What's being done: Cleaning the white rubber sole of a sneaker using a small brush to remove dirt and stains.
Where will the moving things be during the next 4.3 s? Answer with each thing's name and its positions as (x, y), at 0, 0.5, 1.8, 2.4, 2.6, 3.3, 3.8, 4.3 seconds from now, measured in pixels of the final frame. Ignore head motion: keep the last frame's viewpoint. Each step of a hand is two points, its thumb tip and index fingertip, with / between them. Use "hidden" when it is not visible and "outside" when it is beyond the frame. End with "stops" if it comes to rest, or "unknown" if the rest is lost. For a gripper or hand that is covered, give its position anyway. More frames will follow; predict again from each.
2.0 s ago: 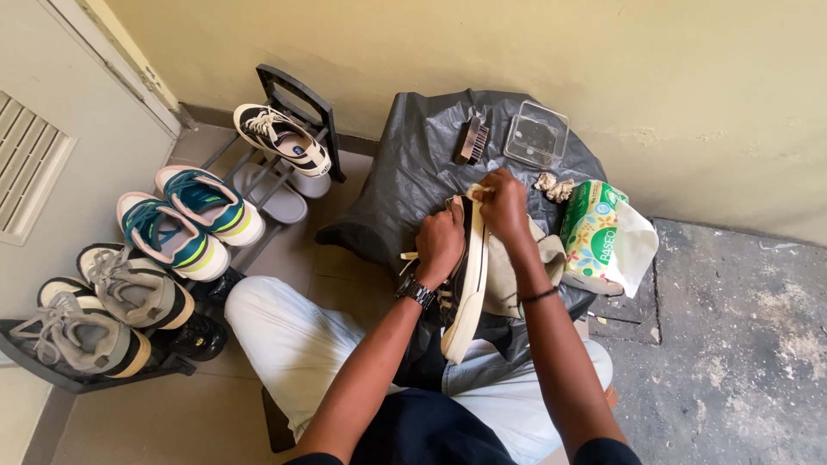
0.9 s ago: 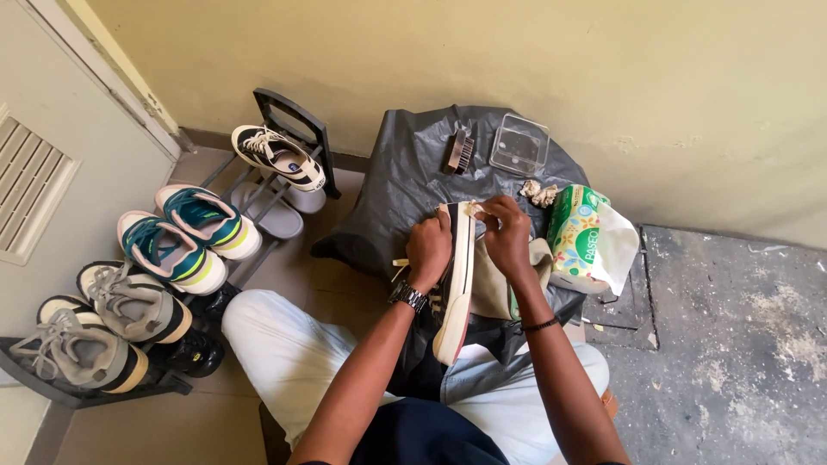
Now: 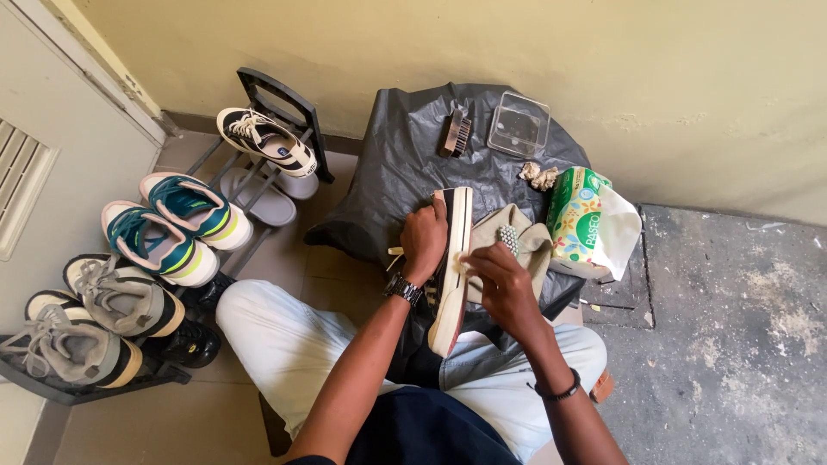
small green brush: (509, 242) (509, 242) (554, 136) (528, 124) (527, 128) (588, 163) (548, 258) (532, 301)
crumpled white tissue: (461, 262) (504, 254) (538, 202) stops
left hand: (436, 201)/(444, 221) (436, 200)/(442, 223) (434, 201)/(445, 225) (439, 198)/(445, 223) (440, 199)/(446, 222) (426, 243)/(415, 232) (458, 358)/(434, 318) (466, 350)/(461, 317)
right hand: (468, 264)/(457, 263) (507, 274)/(505, 259) (557, 153)/(563, 149) (536, 139)/(539, 138) (536, 144)/(538, 141) (593, 182)/(591, 173) (547, 282)/(553, 271) (537, 318)/(537, 296)

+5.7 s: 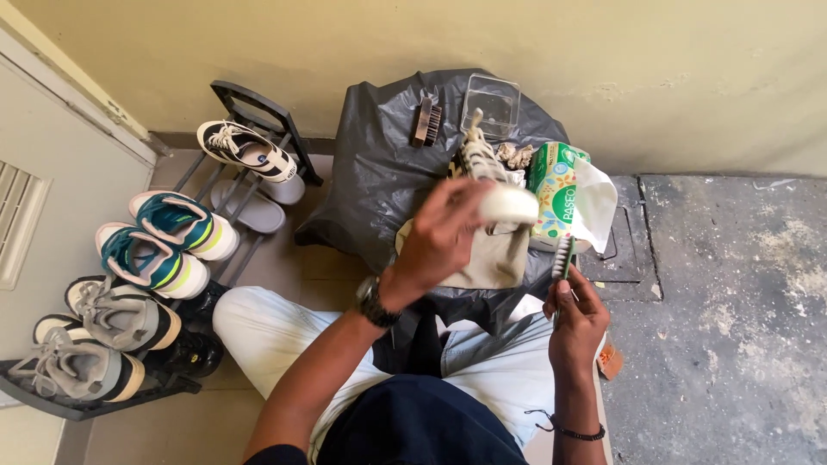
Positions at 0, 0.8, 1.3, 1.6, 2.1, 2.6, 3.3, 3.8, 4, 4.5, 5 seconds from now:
black and white sneaker: (491, 185) (452, 230) (444, 239) (443, 236) (437, 222) (436, 223) (433, 215) (424, 221) (422, 221) (420, 216) (416, 210)
small green brush: (562, 262) (535, 271) (480, 283) (486, 285) (469, 256) (475, 273) (448, 232) (447, 239) (463, 247) (472, 266) (449, 232)
left hand: (484, 215)/(491, 185) (411, 242)/(424, 217) (387, 257)/(412, 225) (382, 255)/(411, 223) (385, 231)/(400, 206) (391, 230)/(403, 206) (394, 229)/(405, 203) (388, 230)/(400, 202) (383, 228)/(392, 203) (377, 223)/(383, 198) (385, 221)/(387, 192)
right hand: (562, 285)/(566, 264) (532, 294)/(547, 259) (487, 289)/(487, 275) (491, 295)/(493, 280) (485, 266)/(474, 254) (484, 279)/(482, 268) (466, 244)/(455, 228) (466, 251)/(454, 236) (468, 258)/(464, 245) (475, 273)/(472, 263) (463, 246)/(459, 225)

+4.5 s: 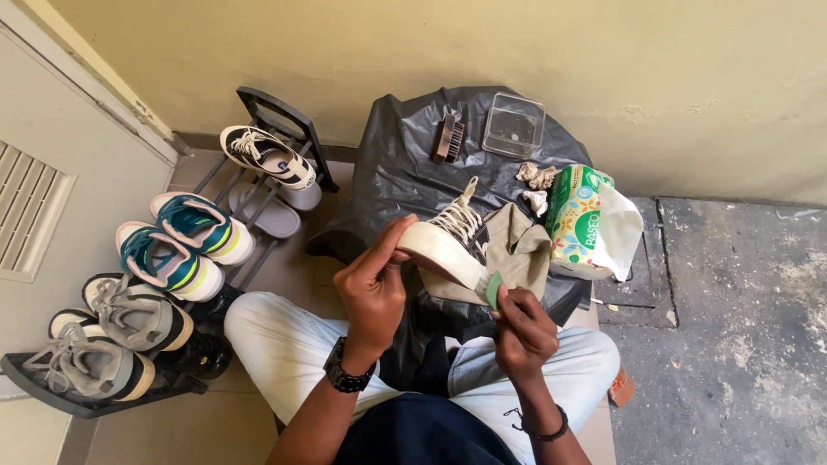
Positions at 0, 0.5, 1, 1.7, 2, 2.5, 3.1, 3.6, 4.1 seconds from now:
black and white sneaker: (446, 242) (443, 235) (436, 235) (438, 241) (440, 231) (443, 233) (435, 248) (447, 239) (474, 263)
small green brush: (494, 292) (476, 259) (455, 248) (490, 282) (479, 257) (428, 224) (489, 289) (482, 254) (528, 265)
left hand: (402, 245)/(410, 221) (410, 244)/(415, 217) (396, 245)/(403, 219) (389, 239)/(398, 213) (401, 237)/(410, 212) (404, 249)/(413, 224) (385, 254)/(400, 224) (398, 251)/(420, 221) (471, 287)/(454, 248)
right hand: (496, 299)/(495, 290) (489, 274)/(486, 254) (473, 264)/(464, 247) (492, 294)/(495, 281) (489, 269)/(489, 252) (461, 243)/(439, 225) (495, 299)/(497, 285) (497, 271)/(497, 249) (541, 284)/(541, 262)

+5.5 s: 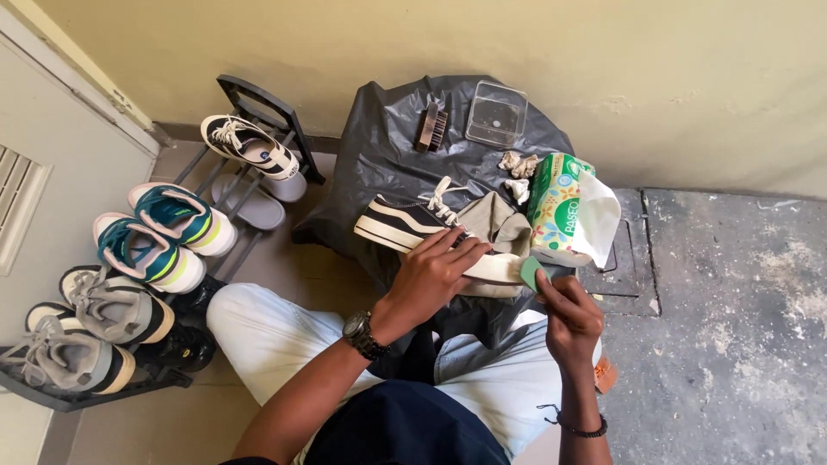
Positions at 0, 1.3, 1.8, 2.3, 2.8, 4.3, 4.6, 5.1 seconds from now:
small green brush: (532, 274) (507, 269) (531, 274) (483, 263) (539, 278) (479, 256) (520, 267) (520, 267)
right hand: (543, 288)/(538, 274) (533, 281)/(514, 269) (547, 289)/(536, 274) (508, 272)/(490, 265) (548, 292)/(542, 275) (499, 267)/(486, 259) (537, 280)/(528, 264) (535, 282)/(529, 265)

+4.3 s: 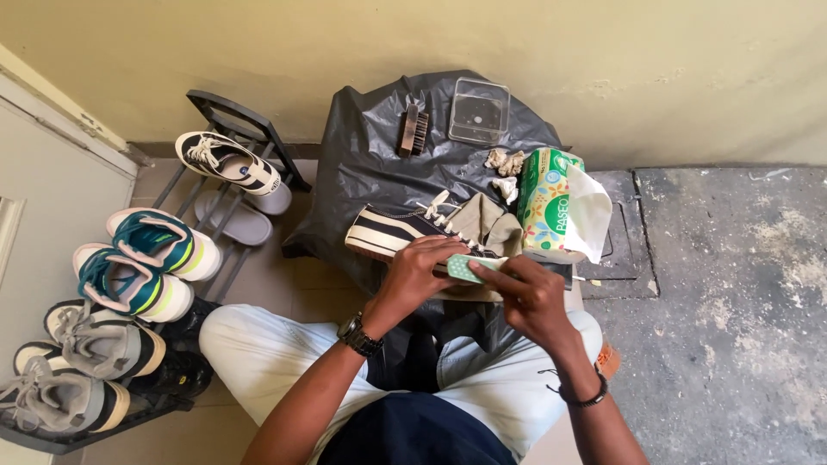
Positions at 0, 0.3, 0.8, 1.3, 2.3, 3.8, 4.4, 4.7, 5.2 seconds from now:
small green brush: (469, 269) (513, 275) (513, 275) (470, 270) (524, 279) (527, 282) (466, 269) (508, 274) (517, 277)
left hand: (462, 281)/(467, 251) (463, 284)/(470, 251) (462, 287)/(470, 255) (469, 284)/(469, 253) (463, 289)/(468, 259) (466, 289)/(468, 257) (469, 284)/(468, 251) (463, 288)/(468, 255) (413, 228)/(415, 210)
right hand: (491, 279)/(477, 272) (531, 287)/(520, 272) (529, 288)/(521, 272) (493, 276)/(477, 268) (534, 290)/(527, 275) (538, 295)/(532, 281) (487, 277)/(474, 272) (529, 288)/(516, 278) (537, 293)/(528, 278)

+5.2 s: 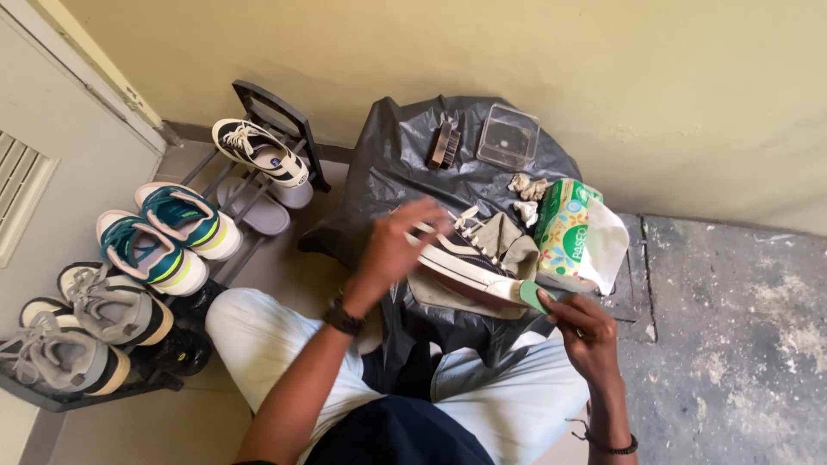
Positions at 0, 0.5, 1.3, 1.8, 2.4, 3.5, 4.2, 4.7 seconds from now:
black and white sneaker: (459, 257) (449, 257) (444, 258) (430, 282) (450, 277) (450, 274) (463, 262) (465, 261)
small green brush: (534, 296) (515, 290) (435, 282) (518, 280) (515, 130) (524, 122) (505, 274) (447, 307)
left hand: (444, 233)/(448, 216) (430, 209)/(407, 227) (427, 227)/(413, 242) (422, 263)/(405, 279) (426, 268)/(424, 277) (417, 269)/(419, 281) (431, 257)/(431, 274) (429, 258)/(424, 278)
right hand: (551, 314)/(545, 298) (537, 306)/(526, 289) (462, 294)/(441, 286) (531, 312)/(531, 287) (529, 149)/(520, 137) (539, 143)/(528, 131) (510, 297)/(512, 272) (475, 329)/(455, 317)

